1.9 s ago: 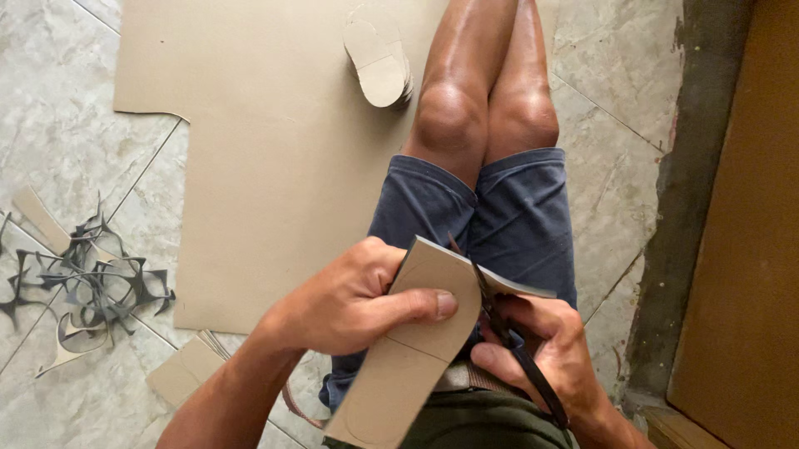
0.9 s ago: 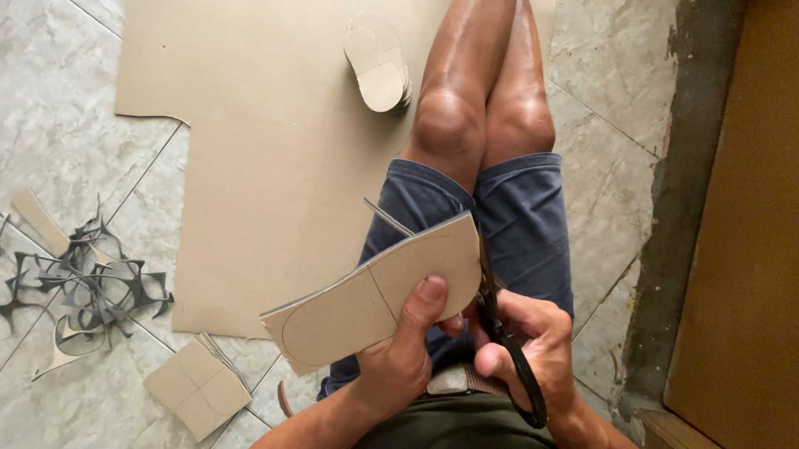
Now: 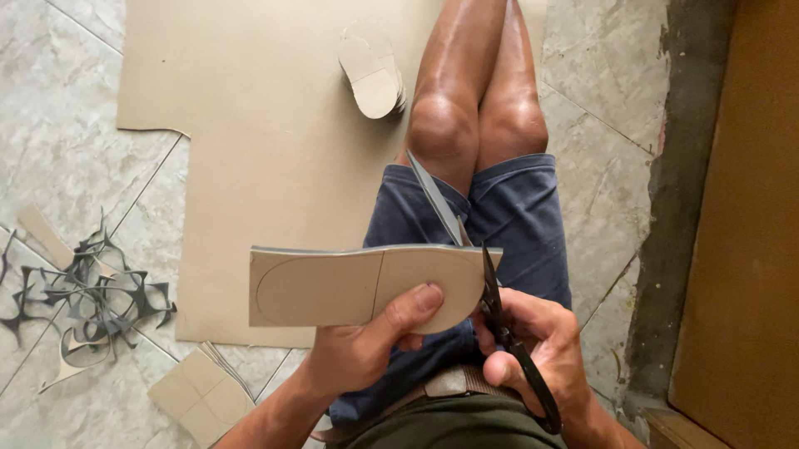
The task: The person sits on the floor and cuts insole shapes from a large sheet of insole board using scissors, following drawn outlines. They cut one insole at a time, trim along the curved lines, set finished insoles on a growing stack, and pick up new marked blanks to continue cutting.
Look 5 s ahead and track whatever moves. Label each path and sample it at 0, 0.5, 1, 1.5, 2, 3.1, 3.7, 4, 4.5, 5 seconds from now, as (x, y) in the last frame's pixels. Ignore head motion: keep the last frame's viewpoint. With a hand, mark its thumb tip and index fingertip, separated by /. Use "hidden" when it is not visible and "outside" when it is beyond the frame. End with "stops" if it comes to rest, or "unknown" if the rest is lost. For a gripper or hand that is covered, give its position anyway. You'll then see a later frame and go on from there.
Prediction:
black scissors: (497, 318) (497, 326) (499, 332) (498, 345) (500, 346) (500, 325) (508, 347) (505, 345) (497, 343) (496, 339)
beige insole with dark backing: (372, 288) (375, 275) (393, 262) (406, 274) (414, 284) (461, 342) (462, 357) (460, 369) (436, 375) (409, 371)
beige insole with dark backing: (433, 197) (447, 174) (468, 200) (459, 202) (462, 201) (444, 214) (446, 218) (450, 216) (447, 223) (453, 225)
left hand: (430, 290)/(443, 295) (425, 298)/(436, 291) (396, 273)/(404, 279) (415, 288)/(427, 281) (420, 294)/(431, 295) (444, 307)/(461, 296) (449, 315)/(469, 309) (455, 329)/(473, 325) (448, 333)/(467, 336) (435, 332)/(459, 338)
right hand: (491, 367)/(465, 311) (506, 380)/(476, 329) (502, 390)/(477, 328) (498, 400)/(475, 343) (472, 370)/(481, 355) (488, 368)/(485, 331) (480, 381)/(487, 354) (489, 365)/(482, 334) (481, 375)/(474, 329) (479, 380)/(479, 353)

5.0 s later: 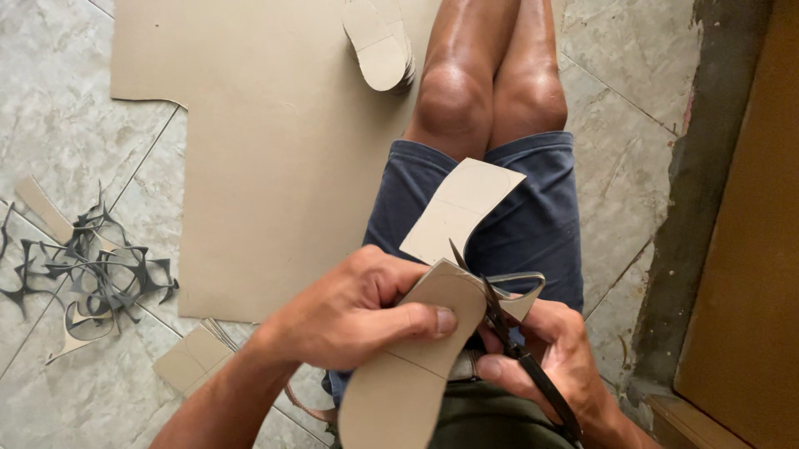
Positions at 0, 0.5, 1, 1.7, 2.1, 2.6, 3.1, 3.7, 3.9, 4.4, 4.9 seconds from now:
black scissors: (502, 324) (495, 316) (498, 317) (504, 318) (501, 327) (496, 329) (529, 313) (511, 290) (512, 314) (502, 273) (499, 271)
beige insole with dark backing: (412, 357) (378, 295) (380, 296) (384, 292) (376, 278) (373, 265) (401, 279) (456, 282) (463, 288) (430, 256) (362, 54)
beige insole with dark backing: (462, 207) (480, 186) (477, 190) (474, 200) (475, 201) (478, 197) (521, 212) stops
left hand: (440, 318)/(464, 325) (445, 282)/(448, 262) (434, 274)/(462, 286) (441, 287)/(452, 302) (437, 294)/(443, 299) (429, 295)/(424, 298) (443, 268)/(430, 228) (432, 277)/(446, 246) (444, 282)/(460, 253) (414, 261)/(422, 239) (343, 81)/(344, 64)
right hand: (483, 365)/(484, 338) (472, 352)/(465, 307) (484, 352)/(468, 305) (502, 371)/(469, 296) (496, 373)/(472, 323) (501, 382)/(478, 334) (532, 370)/(491, 328) (487, 319)/(477, 289) (471, 323)/(471, 289) (482, 301)/(471, 279) (481, 297)/(474, 296)

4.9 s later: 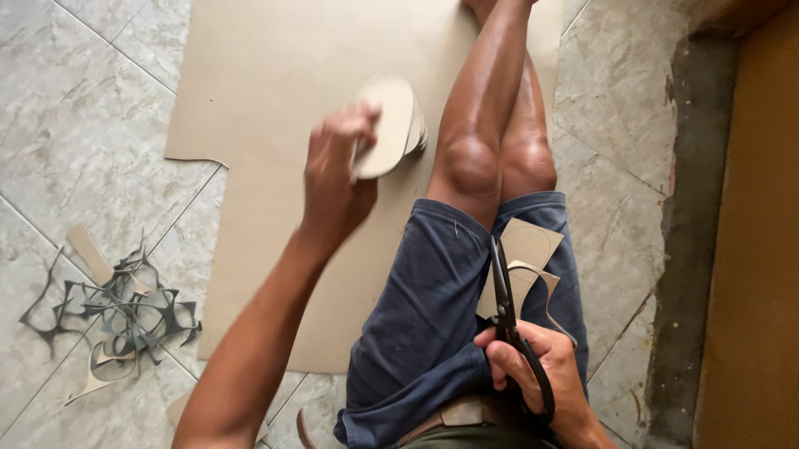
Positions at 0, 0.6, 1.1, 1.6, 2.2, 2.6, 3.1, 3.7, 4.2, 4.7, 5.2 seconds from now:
black scissors: (507, 319) (543, 331) (618, 326) (575, 284) (541, 324) (528, 360) (524, 378) (517, 361) (509, 363) (506, 361) (507, 371)
beige insole with dark backing: (385, 127) (405, 114) stops
beige insole with dark backing: (522, 259) (522, 259) (523, 253) (513, 320) (469, 286) (472, 326) (474, 335) (476, 355) (460, 361) (438, 358) (413, 357)
left hand: (366, 147)/(369, 134) (461, 237)/(462, 225) (520, 305)/(515, 248) (459, 333)/(478, 314) (447, 272)/(451, 241) (456, 285)/(467, 276) (455, 301)/(461, 297) (463, 319)/(472, 315) (457, 325)/(470, 325) (451, 329)/(458, 333) (438, 335)/(444, 340)
right hand: (490, 345)/(483, 344) (510, 381)/(522, 318) (579, 348)/(581, 308) (568, 318)/(541, 318) (519, 360)/(515, 367) (486, 361)/(482, 307) (475, 367)/(476, 344) (487, 360)/(480, 331) (494, 377)/(477, 330) (480, 383)/(478, 364) (489, 400)/(476, 368)

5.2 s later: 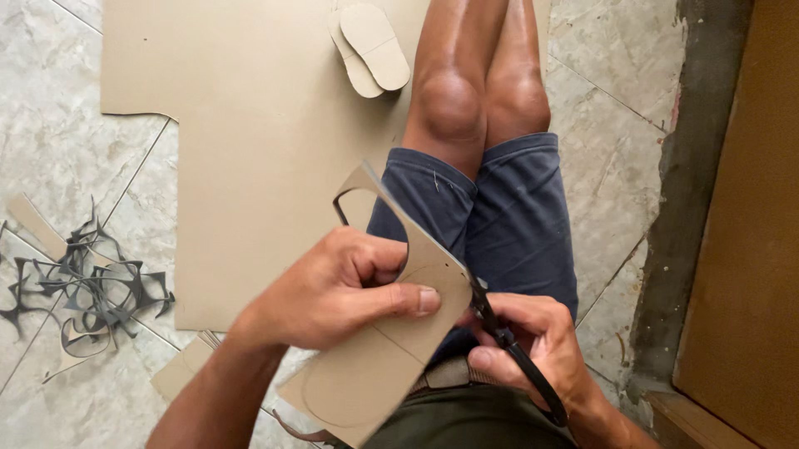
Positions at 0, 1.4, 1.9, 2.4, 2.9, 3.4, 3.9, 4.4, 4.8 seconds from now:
black scissors: (494, 327) (492, 310) (496, 319) (494, 328) (493, 328) (497, 339) (516, 360) (515, 338) (502, 323)
beige insole with dark backing: (381, 343) (371, 274) (372, 266) (365, 255) (380, 231) (403, 253) (430, 280) (444, 302) (452, 324)
thin curved board offcut: hidden (464, 132) (483, 162) (492, 185) (508, 207) (518, 209) (535, 210) (535, 254) (535, 273)
left hand: (420, 299)/(427, 303) (424, 277)/(432, 288) (426, 287)/(427, 299) (423, 290)/(416, 294) (400, 250)/(406, 265) (417, 269)/(423, 286) (440, 292)/(450, 306) (429, 277)/(446, 289) (436, 296)/(452, 306)
right hand: (476, 357)/(463, 324) (483, 354)/(464, 303) (497, 363)/(470, 309) (496, 379)/(466, 325) (481, 369)/(469, 329) (470, 364)/(477, 346) (473, 356)/(475, 325) (473, 347)/(474, 315) (466, 352)/(467, 308)

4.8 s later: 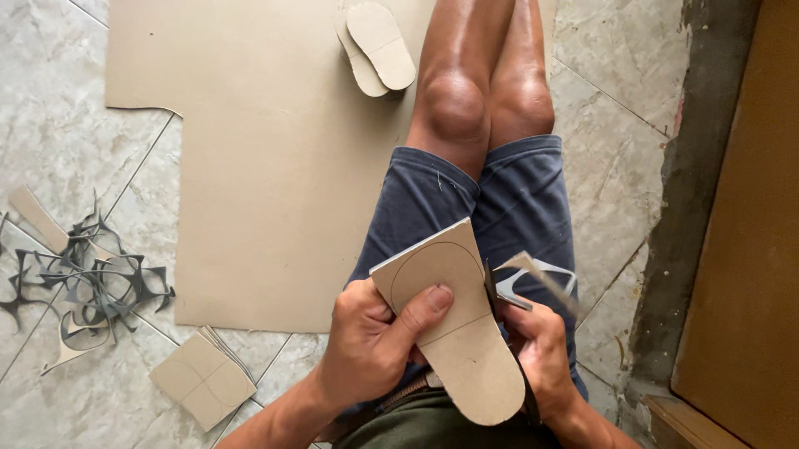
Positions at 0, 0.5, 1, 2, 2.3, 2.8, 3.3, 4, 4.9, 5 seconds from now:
beige insole with dark backing: (453, 324) (443, 335) (429, 344) (396, 290) (397, 300) (389, 288) (384, 273) (385, 281) (382, 273) (381, 273)
thin curved board offcut: (537, 274) (528, 264) (493, 234) (501, 254) (480, 231) (444, 204) (438, 202) (452, 194) (435, 194) (433, 195)
left hand: (437, 295)/(453, 306) (434, 295)/(451, 294) (431, 300)/(452, 300) (457, 302)/(460, 294) (434, 287)/(461, 288) (428, 285)/(446, 287) (425, 275)/(437, 282) (429, 295)/(437, 289) (413, 298)/(417, 292) (410, 298)/(417, 292)
right hand: (466, 352)/(467, 309) (477, 342)/(469, 320) (464, 340)/(457, 321) (481, 352)/(471, 311) (496, 356)/(469, 283) (505, 365)/(473, 299) (503, 364)/(469, 317) (498, 375)/(479, 334) (489, 401)/(497, 360) (488, 399)/(501, 357)

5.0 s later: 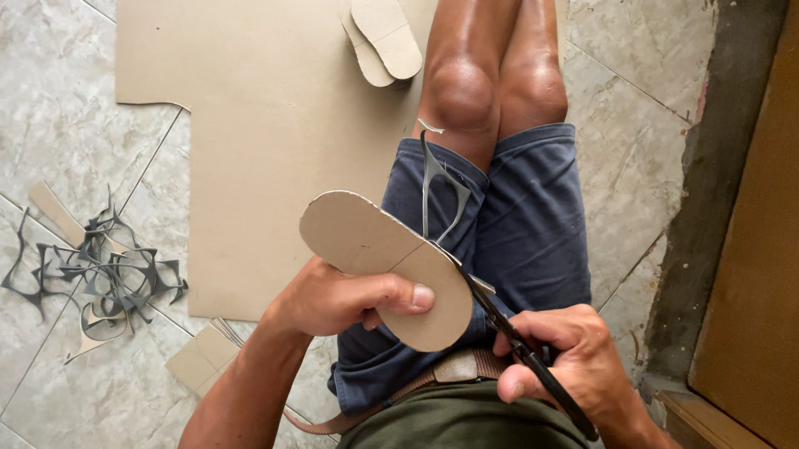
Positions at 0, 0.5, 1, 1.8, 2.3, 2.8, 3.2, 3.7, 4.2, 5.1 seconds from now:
black scissors: (506, 329) (559, 297) (543, 275) (554, 281) (561, 279) (564, 278) (533, 253) (528, 281) (542, 295) (548, 239)
beige insole with dark backing: (388, 267) (482, 292) (482, 263) (487, 272) (490, 270) (504, 260) (504, 297) (477, 281) (461, 288) (378, 30)
thin curved board offcut: (439, 187) (411, 182) stops
left hand: (417, 292)/(424, 286) (460, 268)/(464, 219) (471, 256)/(466, 221) (472, 231)/(470, 230) (428, 205)/(464, 223) (465, 240)/(472, 239) (481, 274)/(490, 210) (457, 261)/(463, 260) (448, 259)/(451, 263) (395, 109)/(394, 98)
right hand: (497, 394)/(511, 352) (501, 343)/(495, 305) (498, 298)/(497, 277) (509, 298)/(511, 289) (516, 294)/(520, 283) (522, 289)/(530, 279) (526, 298)/(501, 302) (499, 300)/(515, 267) (514, 301)/(534, 295) (526, 251)/(533, 268)

